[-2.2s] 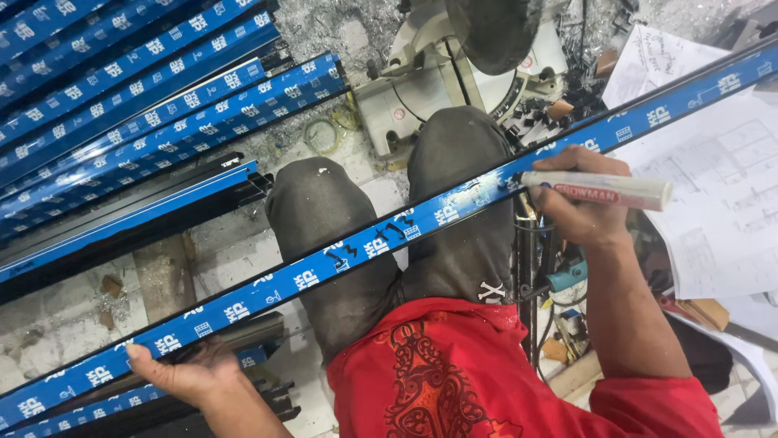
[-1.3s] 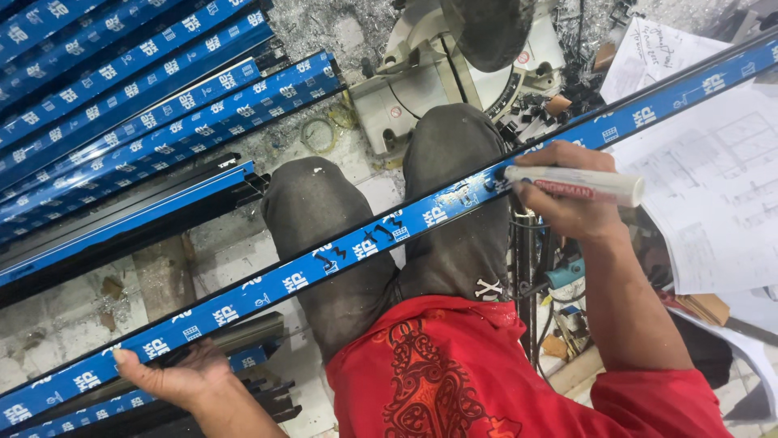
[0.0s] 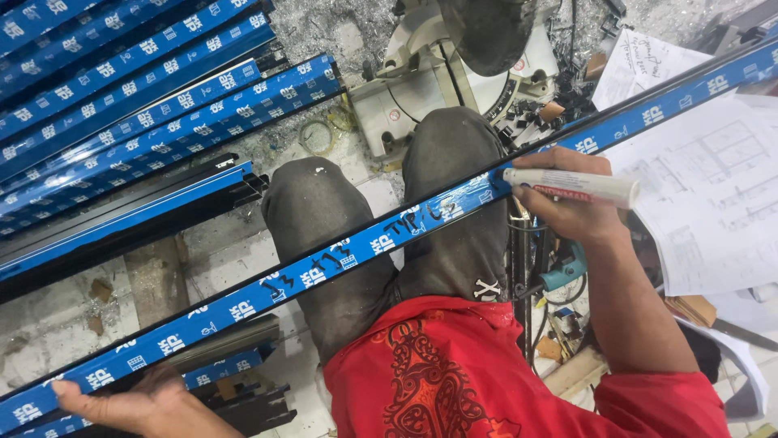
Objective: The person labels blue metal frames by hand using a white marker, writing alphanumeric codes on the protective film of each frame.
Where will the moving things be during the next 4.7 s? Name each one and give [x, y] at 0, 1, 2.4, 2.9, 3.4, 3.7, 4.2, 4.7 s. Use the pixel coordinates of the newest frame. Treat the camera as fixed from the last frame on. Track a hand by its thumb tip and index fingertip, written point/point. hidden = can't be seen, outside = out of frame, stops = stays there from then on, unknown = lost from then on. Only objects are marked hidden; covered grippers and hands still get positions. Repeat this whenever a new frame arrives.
white Snowman marker: [569, 185] [589, 178] [635, 161] [455, 182] [335, 196] [158, 259] [172, 273] [197, 242]
metal frame with logo-printed blue film: [389, 235] [388, 234] [289, 274] [185, 255] [51, 296] [29, 287] [85, 295] [102, 286]
left hand: [64, 379]/[59, 395] [66, 379]/[63, 392] [43, 382]/[71, 361] [158, 295]/[166, 294] outside/[22, 338] [18, 307]/[59, 307] [98, 283]/[120, 302] [95, 304]/[115, 312]
right hand: [517, 184]/[518, 168] [533, 176]/[536, 160] [576, 170]/[587, 118] unknown

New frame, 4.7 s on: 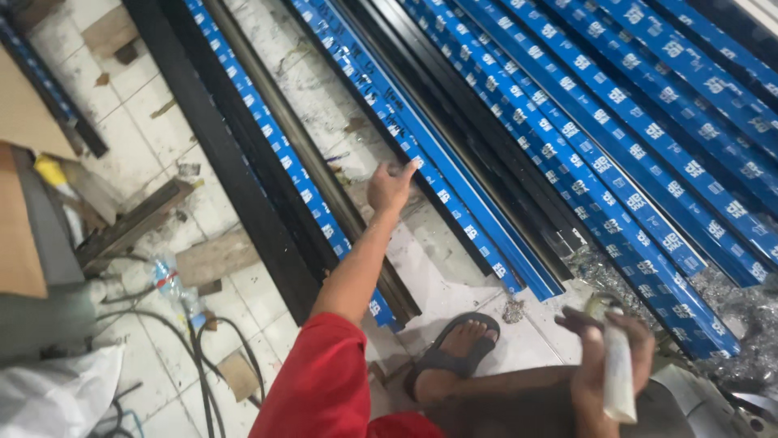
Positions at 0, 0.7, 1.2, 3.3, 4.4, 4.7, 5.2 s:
white Snowman marker: [617, 369] [543, 378] [495, 333] outside outside outside outside
dark metal frame with plain blue film side: [298, 134] [290, 129] [327, 121] outside outside outside outside
left hand: [412, 161]/[398, 171] [352, 208]/[354, 201] [381, 195]/[379, 191] outside outside outside/[580, 433] outside
right hand: [589, 327]/[610, 314] [518, 350]/[529, 330] [461, 326]/[489, 290] outside outside outside outside

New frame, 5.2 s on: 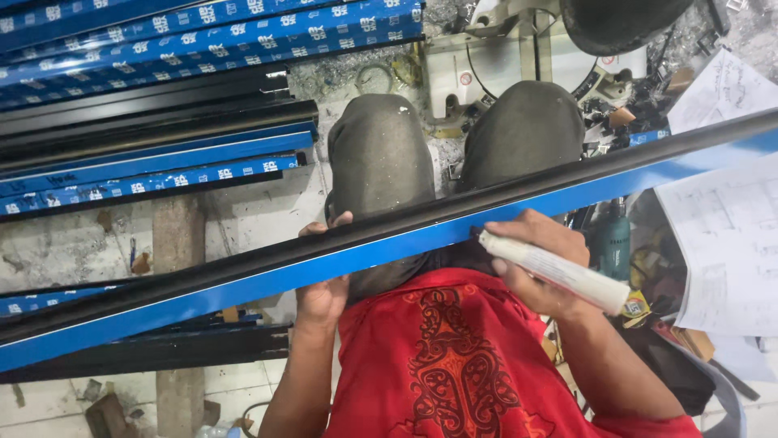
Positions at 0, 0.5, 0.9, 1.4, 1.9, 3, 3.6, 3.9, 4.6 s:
white Snowman marker: [553, 269] [540, 259] [541, 255] [550, 256] [571, 245] [580, 237] [588, 231] [578, 229] [598, 229]
dark metal frame with plain blue film side: [377, 242] [372, 246] [373, 246] [378, 246] [383, 242] [394, 233] [405, 227] stops
right hand: [493, 261]/[490, 224] [482, 248]/[480, 224] [481, 244]/[481, 219] [484, 249]/[482, 235] [504, 237]/[506, 214] [507, 230]/[512, 208] [524, 221]/[530, 203] [517, 221]/[521, 203] [532, 220]/[538, 200]

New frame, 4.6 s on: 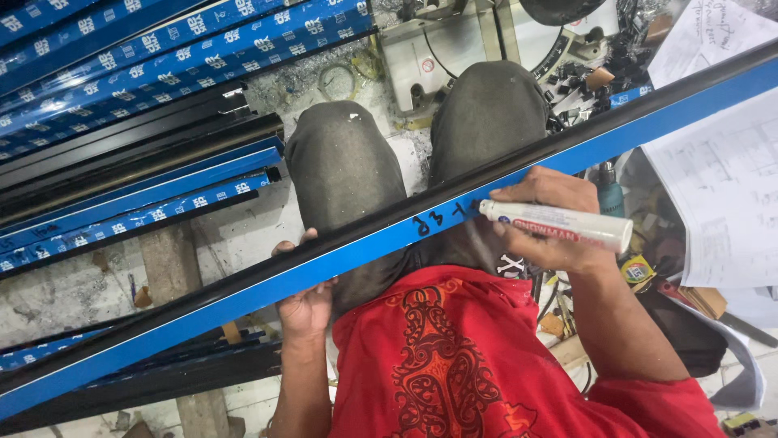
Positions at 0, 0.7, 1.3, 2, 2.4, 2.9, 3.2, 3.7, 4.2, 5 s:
white Snowman marker: [554, 223] [552, 219] [570, 208] [568, 213] [573, 203] [601, 197] [605, 195] [559, 204] [554, 205] [562, 206]
dark metal frame with plain blue film side: [377, 235] [381, 233] [382, 233] [384, 231] [385, 230] [387, 229] [390, 224] [382, 222] stops
left hand: [317, 279]/[286, 248] [315, 276]/[286, 248] [314, 279]/[285, 247] [312, 278]/[285, 248] [312, 278]/[285, 247] [312, 279]/[284, 245] [294, 280]/[264, 248] [273, 283]/[243, 254] stops
right hand: [487, 221]/[491, 199] [486, 217]/[487, 199] [503, 207]/[505, 190] [500, 210]/[500, 193] [508, 199]/[508, 179] [534, 194]/[537, 173] [536, 196]/[536, 172] [497, 205]/[497, 182] [492, 204]/[493, 181] [498, 203]/[500, 182]

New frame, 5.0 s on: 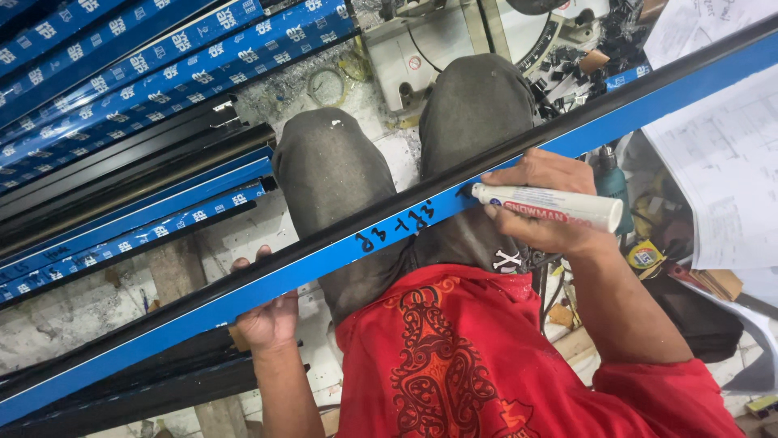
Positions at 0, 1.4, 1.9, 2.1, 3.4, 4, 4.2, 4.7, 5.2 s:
white Snowman marker: [546, 204] [571, 194] [596, 191] [599, 188] [612, 177] [626, 167] [593, 173] stops
dark metal frame with plain blue film side: [377, 229] [379, 227] [381, 227] [382, 226] [387, 223] [389, 217] stops
left hand: [273, 292]/[241, 266] [271, 294]/[241, 267] [265, 293]/[241, 264] [255, 291]/[244, 263] [259, 288]/[242, 262] [233, 291]/[218, 271] [214, 296]/[189, 277] [206, 296]/[192, 275] [200, 295]/[191, 274]
right hand: [482, 204]/[482, 183] [503, 200]/[503, 178] [525, 191]/[525, 170] [534, 186]/[533, 167] [541, 175]/[540, 161] [561, 168]/[560, 143] [527, 177]/[528, 153] [520, 175]/[520, 157] [521, 174]/[521, 160]

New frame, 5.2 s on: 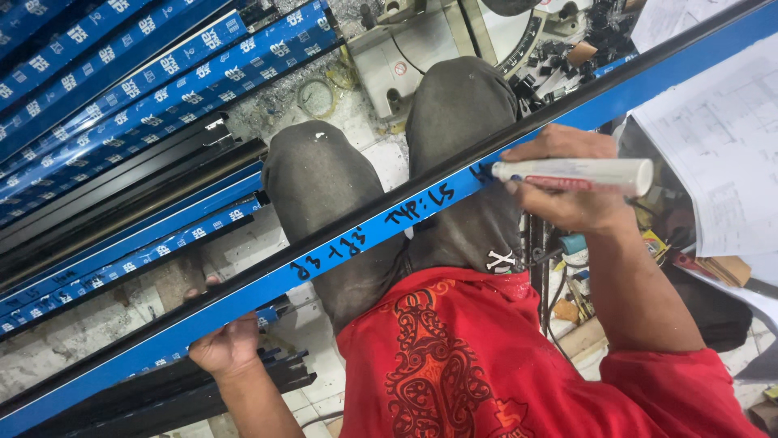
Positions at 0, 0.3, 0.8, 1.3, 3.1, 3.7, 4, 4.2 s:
white Snowman marker: [571, 174] [583, 170] [592, 166] [600, 162] [365, 212] [150, 217] [168, 204] [194, 194]
dark metal frame with plain blue film side: [377, 223] [377, 222] [378, 222] [377, 222] [37, 340] [12, 279] [34, 269] [68, 266]
left hand: [199, 313]/[189, 294] [195, 314]/[189, 294] [206, 316]/[187, 295] [200, 315]/[188, 294] [44, 335]/[55, 334] [57, 267]/[65, 269] [96, 267]/[97, 263] [156, 327]/[166, 332]
right hand: [504, 178]/[503, 164] [514, 174]/[513, 159] [521, 169]/[521, 152] [531, 168]/[531, 149] [349, 226]/[295, 182] [167, 215]/[125, 203] [181, 203]/[145, 189] [204, 195]/[176, 177]

